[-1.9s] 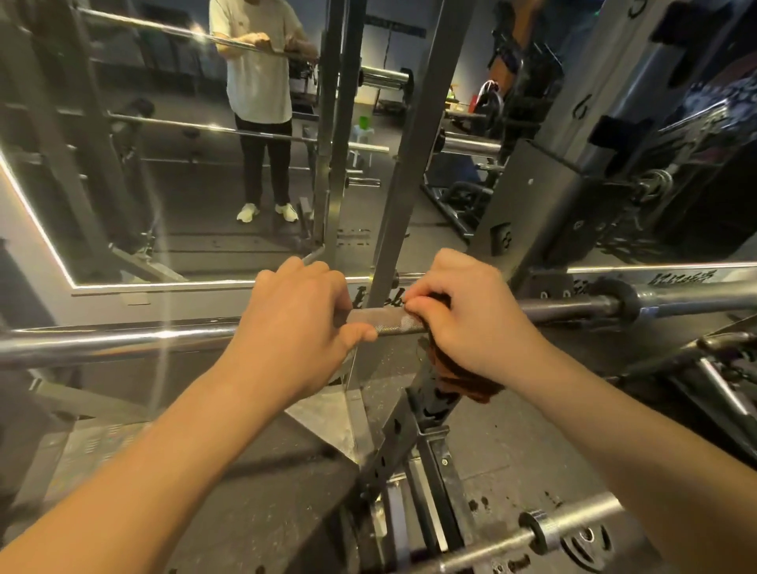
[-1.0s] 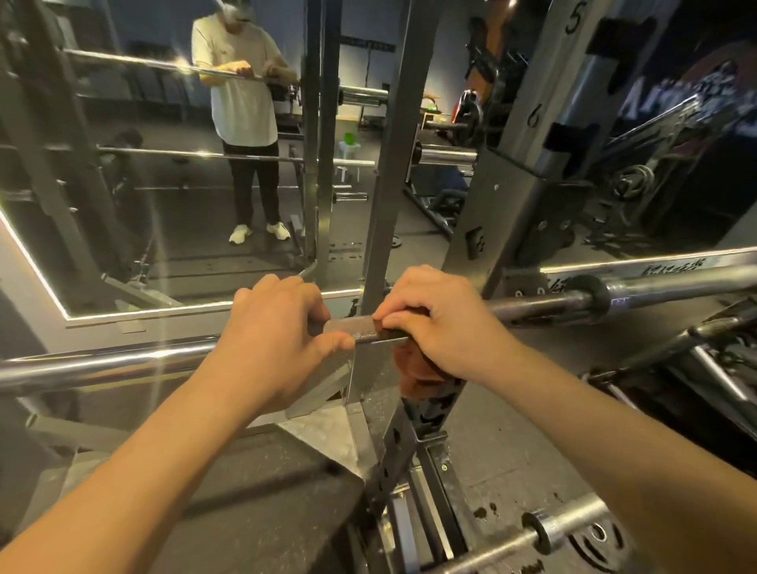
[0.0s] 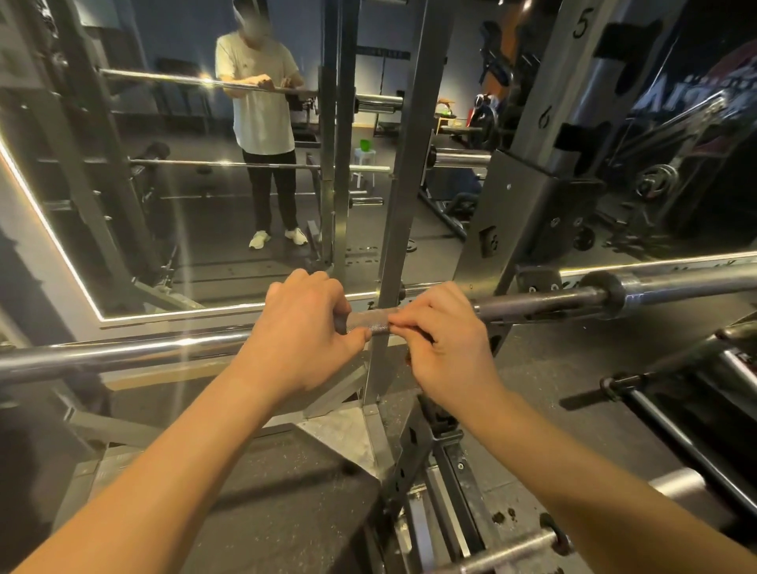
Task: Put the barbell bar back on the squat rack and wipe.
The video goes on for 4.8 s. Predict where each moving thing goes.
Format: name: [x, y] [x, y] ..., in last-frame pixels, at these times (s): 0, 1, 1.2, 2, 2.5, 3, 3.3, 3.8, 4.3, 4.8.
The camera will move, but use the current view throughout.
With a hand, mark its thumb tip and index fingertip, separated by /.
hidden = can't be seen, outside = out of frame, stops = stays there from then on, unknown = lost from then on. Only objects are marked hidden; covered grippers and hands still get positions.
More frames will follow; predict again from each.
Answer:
reddish-brown cloth: [423, 355] [443, 376] [405, 365] [412, 370] [413, 403] [399, 418] [360, 418] [428, 293] [330, 310] [346, 312]
left hand: [377, 324]/[349, 322] [368, 326]/[351, 313] [369, 326]/[352, 313] [371, 326]/[352, 312] [371, 326]/[354, 311] [419, 394]/[406, 382] [360, 389]/[362, 389] [319, 337]/[309, 297] [309, 332]/[285, 325] [308, 330]/[288, 319]
right hand: [399, 325]/[394, 319] [422, 312]/[412, 313] [393, 305]/[386, 309] [398, 316]/[390, 316] [397, 350]/[391, 343] [416, 381]/[404, 337] [379, 408]/[389, 357] [407, 307]/[415, 282] [341, 321]/[331, 309] [358, 327]/[351, 316]

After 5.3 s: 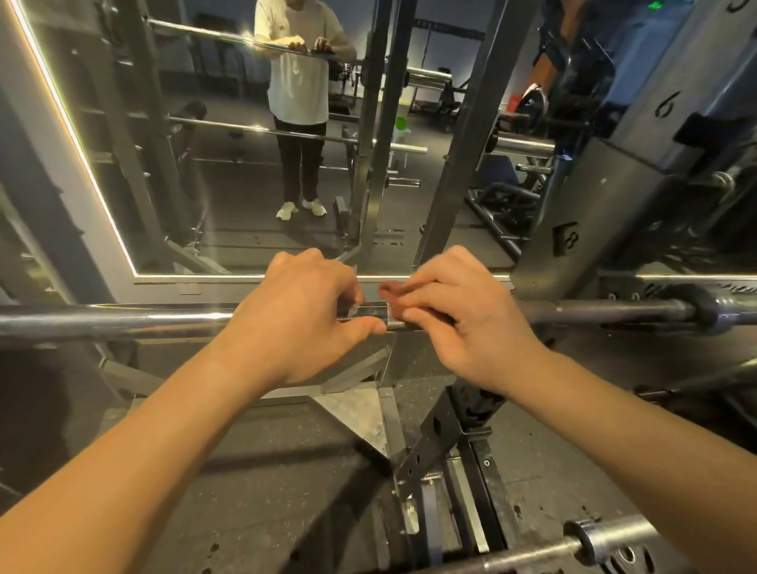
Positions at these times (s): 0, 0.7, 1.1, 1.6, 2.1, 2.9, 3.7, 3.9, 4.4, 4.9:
reddish-brown cloth: [393, 293] [397, 299] [394, 299] [427, 297] [404, 298] [521, 395] [446, 400] [441, 404] [431, 382] [450, 411]
left hand: [392, 320]/[363, 304] [394, 319]/[365, 304] [393, 318]/[363, 304] [393, 318]/[362, 305] [394, 318]/[360, 307] [437, 309]/[406, 284] [438, 311]/[397, 317] [438, 313]/[404, 314] [427, 310]/[401, 303] [429, 312]/[405, 303]
right hand: [405, 306]/[402, 304] [407, 308]/[401, 304] [411, 315]/[402, 311] [435, 305]/[429, 306] [419, 297]/[409, 304] [515, 300]/[504, 277] [481, 313]/[476, 295] [472, 322]/[476, 300] [477, 319]/[478, 306] [490, 319]/[487, 307]

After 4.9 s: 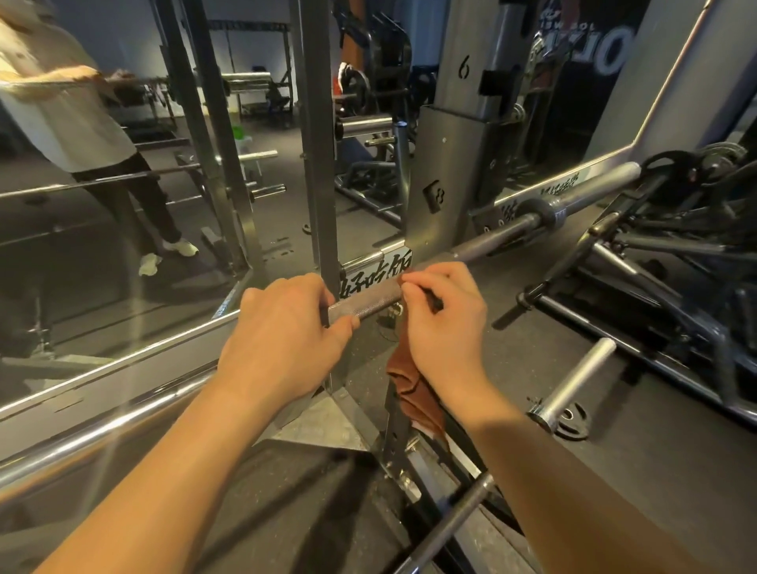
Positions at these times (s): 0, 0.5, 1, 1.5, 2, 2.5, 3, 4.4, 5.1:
reddish-brown cloth: [412, 379] [410, 375] [410, 367] [368, 394] [391, 340] [365, 344] [364, 349] [354, 374] [382, 364]
left hand: [359, 304]/[334, 306] [359, 302]/[333, 305] [360, 303]/[333, 304] [355, 306]/[332, 308] [346, 306]/[335, 307] [345, 308]/[334, 307] [332, 316]/[313, 315] [314, 324]/[303, 329] [312, 323]/[302, 326]
right hand: [410, 287]/[404, 278] [404, 293]/[394, 287] [410, 284]/[401, 278] [388, 299]/[388, 291] [422, 251]/[423, 251] [389, 279]/[386, 279] [393, 288]/[386, 266] [356, 283]/[353, 275] [397, 281]/[397, 270]

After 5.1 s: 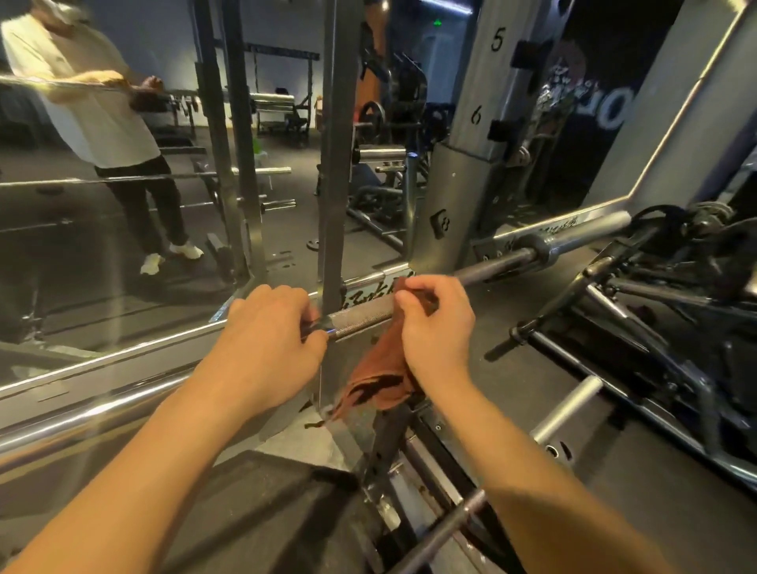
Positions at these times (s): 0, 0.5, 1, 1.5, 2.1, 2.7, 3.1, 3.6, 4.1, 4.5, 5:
reddish-brown cloth: [382, 369] [434, 322] [438, 322] [440, 321] [433, 334] [489, 308] [531, 301] [538, 257] [557, 266] [507, 259] [475, 269]
left hand: [324, 323]/[315, 325] [431, 295]/[410, 277] [422, 292]/[409, 283] [422, 290]/[409, 278] [423, 291]/[412, 283] [499, 287]/[480, 298] [525, 277]/[530, 273] [506, 268]/[461, 273] [475, 286]/[453, 276] stops
right hand: [402, 294]/[403, 284] [460, 267]/[465, 263] [464, 275]/[469, 270] [474, 266]/[479, 263] [449, 282]/[452, 278] [495, 262]/[495, 259] [534, 272]/[532, 256] [533, 251]/[516, 247] [532, 254]/[530, 257] [509, 259]/[507, 260] [483, 268]/[471, 267]

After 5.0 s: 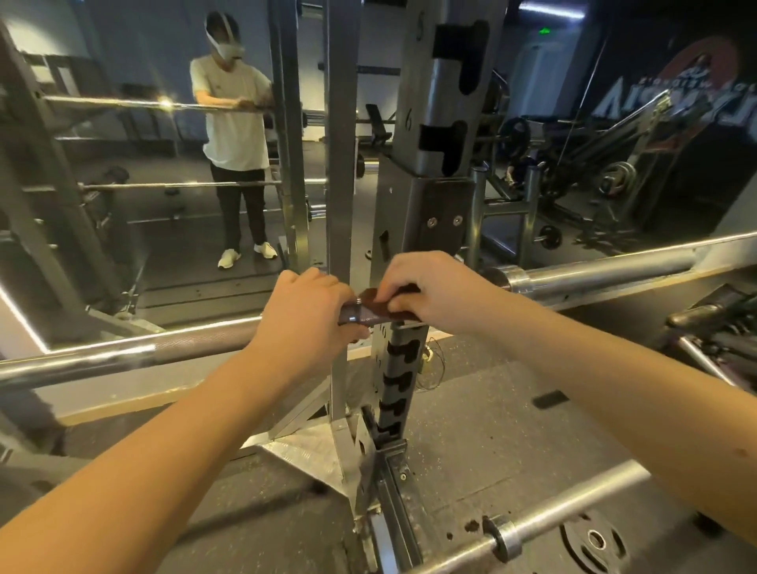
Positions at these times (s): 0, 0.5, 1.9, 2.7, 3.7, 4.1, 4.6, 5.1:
reddish-brown cloth: [378, 304] [248, 336] [309, 323] [310, 322] [292, 327] [301, 331] [312, 352] [229, 383]
left hand: [374, 323]/[359, 306] [205, 366]/[170, 342] [209, 363]/[187, 329] [222, 348]/[197, 335] [223, 360]/[201, 332] [216, 356]/[196, 339] [184, 360]/[178, 329] [171, 350]/[146, 340]
right hand: [390, 303]/[374, 301] [234, 317]/[220, 319] [292, 331]/[296, 305] [286, 346]/[291, 313] [270, 350]/[282, 304] [263, 349]/[270, 315] [297, 303]/[279, 289] [213, 325]/[192, 329]

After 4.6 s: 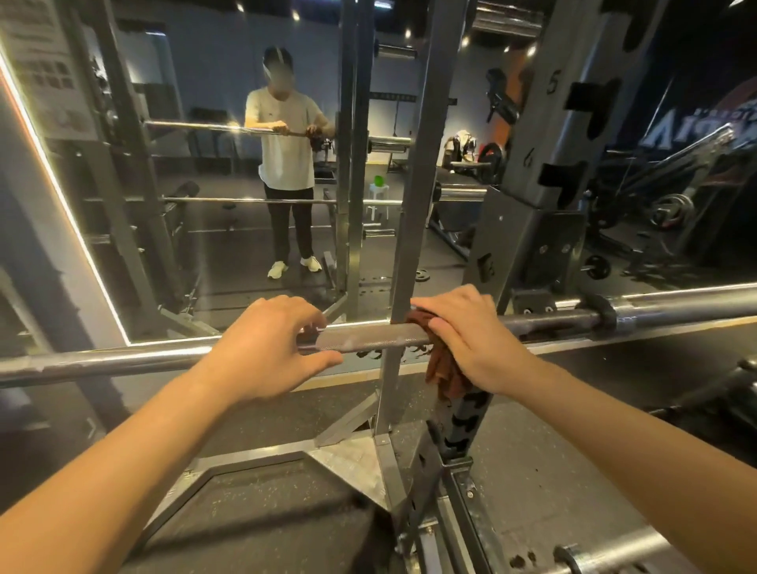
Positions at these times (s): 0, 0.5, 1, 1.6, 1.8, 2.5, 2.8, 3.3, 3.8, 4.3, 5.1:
reddish-brown cloth: [442, 359] [377, 379] [347, 385] [456, 326] [451, 372] [603, 331] [607, 347] [604, 357] [612, 347] [619, 314] [407, 464]
left hand: [346, 355]/[331, 329] [332, 346]/[314, 336] [333, 345]/[314, 332] [388, 338]/[378, 323] [440, 325]/[428, 314] [485, 322]/[464, 320] [483, 324]/[467, 323] [481, 323]/[469, 324] [474, 328]/[464, 325] [476, 331]/[464, 305] [385, 419]/[385, 439]
right hand: [432, 314]/[412, 300] [364, 328]/[345, 330] [342, 324]/[330, 326] [460, 312]/[446, 315] [455, 323]/[440, 317] [592, 288]/[575, 288] [568, 311]/[559, 309] [569, 319]/[564, 317] [545, 317]/[541, 318] [584, 282]/[581, 278] [418, 426]/[421, 401]

